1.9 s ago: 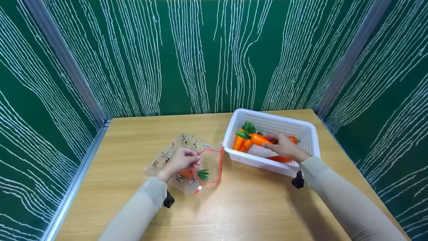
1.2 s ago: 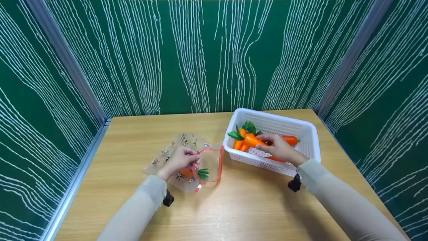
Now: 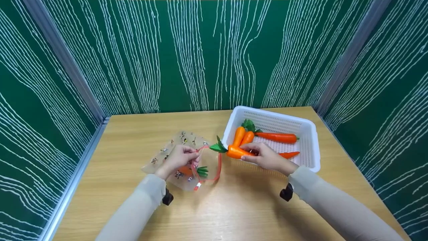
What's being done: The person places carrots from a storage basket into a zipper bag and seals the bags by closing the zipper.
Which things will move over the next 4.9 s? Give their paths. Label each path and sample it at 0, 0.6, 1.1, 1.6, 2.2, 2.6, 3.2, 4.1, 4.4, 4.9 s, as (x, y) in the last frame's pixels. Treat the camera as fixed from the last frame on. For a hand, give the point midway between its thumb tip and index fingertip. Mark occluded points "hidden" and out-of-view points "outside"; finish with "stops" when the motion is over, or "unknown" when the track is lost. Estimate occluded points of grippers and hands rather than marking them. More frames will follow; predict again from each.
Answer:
short orange carrot with green leaves: (237, 153) (231, 159) (228, 162) (224, 161) (217, 162) (211, 162) (207, 162) (205, 161) stops
right hand: (247, 152) (241, 159) (240, 162) (238, 162) (233, 164) (226, 162) (217, 162) stops

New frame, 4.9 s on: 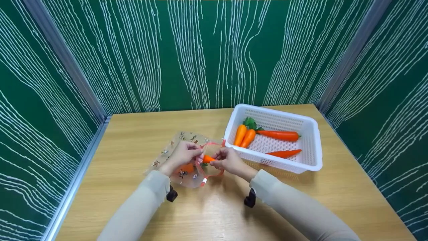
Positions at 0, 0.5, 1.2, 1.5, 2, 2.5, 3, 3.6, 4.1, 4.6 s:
right hand: (220, 160) (213, 161) (214, 160) (221, 156) (232, 150) (245, 145) (257, 142) (268, 139) (273, 141) (278, 146)

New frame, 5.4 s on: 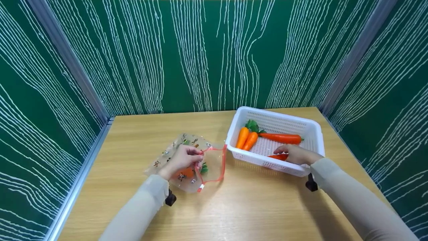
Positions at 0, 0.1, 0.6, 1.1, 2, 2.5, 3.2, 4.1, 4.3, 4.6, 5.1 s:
long red-orange carrot with short stem: (281, 157) (280, 157) (281, 157) (278, 155) (276, 146) (271, 144) (259, 146) (244, 156) (240, 159) (237, 161) (231, 165)
right hand: (285, 157) (285, 158) (286, 158) (283, 154) (283, 144) (281, 142) (269, 143) (254, 153) (252, 156) (249, 158) (247, 162)

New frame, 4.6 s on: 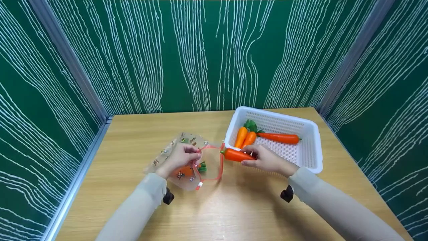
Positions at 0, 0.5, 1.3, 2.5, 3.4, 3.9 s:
long red-orange carrot with short stem: (239, 156) (233, 161) (223, 164) (216, 160) (209, 165) (207, 164)
right hand: (247, 157) (245, 161) (237, 166) (232, 161) (224, 166) (218, 165)

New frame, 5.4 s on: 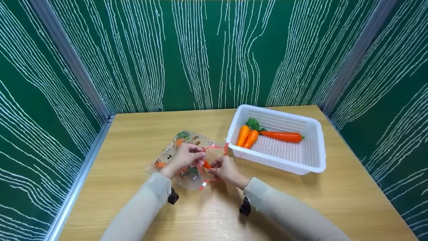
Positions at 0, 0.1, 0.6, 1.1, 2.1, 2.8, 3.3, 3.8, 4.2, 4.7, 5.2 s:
right hand: (217, 169) (216, 169) (218, 168) (222, 166) (231, 158) (239, 150) (249, 139) (255, 138) (254, 141) (255, 144) (256, 145)

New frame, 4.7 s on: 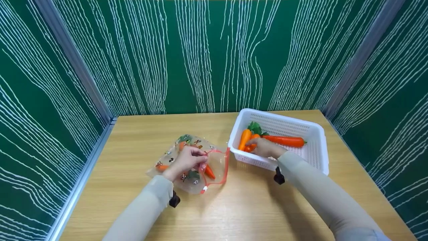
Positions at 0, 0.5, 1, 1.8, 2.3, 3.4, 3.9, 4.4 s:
right hand: (256, 148) (257, 150) (263, 153) (264, 145) stops

